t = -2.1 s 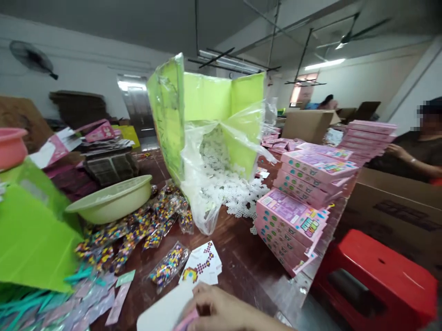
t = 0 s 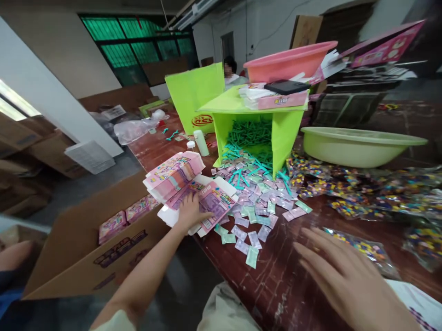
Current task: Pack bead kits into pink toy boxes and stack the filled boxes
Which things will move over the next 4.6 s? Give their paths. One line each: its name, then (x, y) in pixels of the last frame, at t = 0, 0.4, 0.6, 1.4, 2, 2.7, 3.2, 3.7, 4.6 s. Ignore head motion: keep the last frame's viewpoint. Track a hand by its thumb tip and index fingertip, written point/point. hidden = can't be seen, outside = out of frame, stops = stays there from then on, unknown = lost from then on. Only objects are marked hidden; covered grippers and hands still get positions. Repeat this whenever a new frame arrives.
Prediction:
pink toy box: (207, 204) (258, 226) (302, 260) (330, 306) (325, 302) (273, 273) (276, 281) (284, 287) (324, 286)
teal plastic tool: hidden hidden hidden hidden hidden hidden (260, 179) (400, 268) (344, 249)
pattern card: (418, 308) (418, 308) (418, 308) (418, 308) (418, 308) (418, 308) (418, 308) (429, 314) hidden
left hand: (213, 214)/(199, 196) (236, 221)/(238, 200) (276, 257)/(280, 249) (311, 255)/(310, 251) (299, 253)/(294, 252) (260, 279)/(264, 249) (264, 272)/(282, 246) (281, 269)/(286, 252) (315, 263)/(306, 254)
right hand: (313, 268)/(297, 251) (277, 222)/(278, 200) (300, 248)/(294, 232) (369, 298)/(361, 278) (349, 257)/(334, 258) (254, 185)/(248, 183) (269, 184)/(264, 183) (409, 302)/(400, 281) (345, 246)/(362, 258)

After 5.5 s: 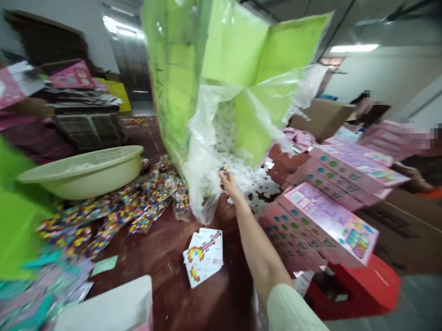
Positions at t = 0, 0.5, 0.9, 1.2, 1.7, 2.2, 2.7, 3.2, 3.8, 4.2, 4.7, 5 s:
bag of colorful beads: (224, 173) (210, 177) (218, 193) (159, 319) outside hidden hidden hidden hidden hidden hidden hidden
white plastic pegboard: hidden hidden (209, 196) (137, 319) outside hidden hidden hidden hidden hidden hidden hidden
right hand: (216, 173)/(218, 174) (210, 177)/(217, 177) (210, 189)/(217, 189) (164, 322)/(167, 288) outside outside outside outside outside unknown

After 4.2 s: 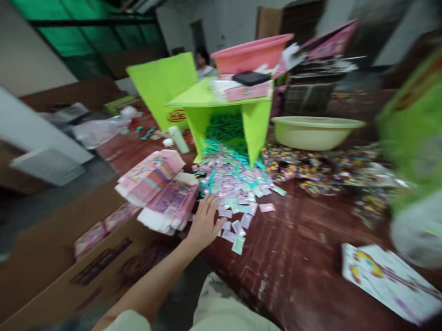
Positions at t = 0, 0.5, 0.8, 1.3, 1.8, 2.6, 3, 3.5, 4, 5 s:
pink toy box: (171, 200) (179, 210) (211, 209) (306, 254) (308, 269) (287, 254) (237, 242) (249, 244) (248, 234) (276, 248)
teal plastic tool: hidden hidden hidden hidden hidden hidden (249, 168) (264, 181) (405, 260) outside
pattern card: (387, 279) (387, 279) (387, 279) (387, 279) (387, 279) (387, 279) (387, 279) (387, 279) (378, 263) (387, 257)
left hand: (221, 214)/(218, 200) (193, 205)/(177, 189) (201, 195)/(203, 186) (285, 244)/(284, 228) (283, 227)/(280, 218) (270, 228)/(265, 229) (211, 224)/(205, 229) (237, 238)/(260, 219) (254, 228)/(265, 220) (274, 240)/(275, 224)

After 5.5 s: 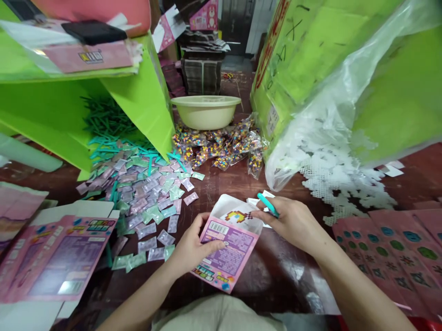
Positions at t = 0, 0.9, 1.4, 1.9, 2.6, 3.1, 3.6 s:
pink toy box: (224, 250) (206, 232) (199, 226) (175, 233) (172, 254) (174, 249) (211, 251)
bag of colorful beads: hidden hidden hidden (226, 177) (218, 195) (215, 206) (219, 210)
white plastic pegboard: hidden hidden (235, 169) (230, 160) (212, 189) (210, 205) (214, 217)
left hand: (223, 242)/(213, 219) (203, 221)/(189, 212) (197, 215)/(184, 209) (174, 223)/(161, 217) (165, 244)/(156, 235) (166, 239)/(157, 232) (208, 246)/(201, 225)
right hand: (252, 211)/(256, 210) (313, 165)/(322, 163) (244, 161)/(241, 164) (230, 167)/(231, 169) (210, 191)/(218, 189) (218, 207)/(221, 197) (227, 210)/(218, 204)

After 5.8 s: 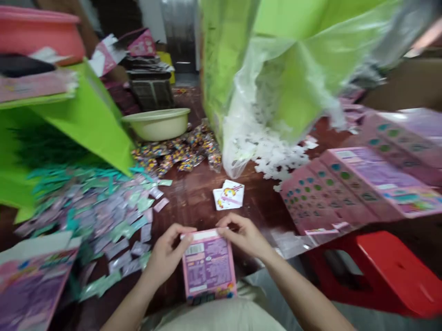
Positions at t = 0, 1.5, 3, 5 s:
pink toy box: (29, 290) outside (173, 251) hidden
left hand: (190, 235)/(190, 236) (31, 308)/outside (159, 230)/(161, 230) unknown

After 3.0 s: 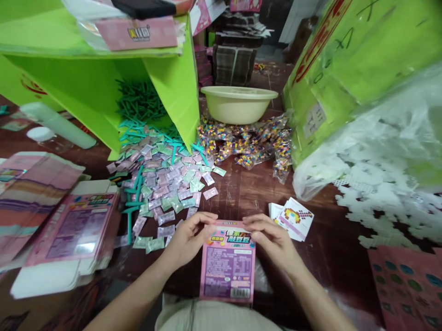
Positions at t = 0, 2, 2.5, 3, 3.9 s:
pink toy box: (229, 262) hidden (233, 243) (233, 237) (240, 241)
teal plastic tool: hidden hidden (330, 199) (340, 208) (261, 200)
pattern card: (295, 219) (295, 219) (295, 219) (310, 210) (247, 207)

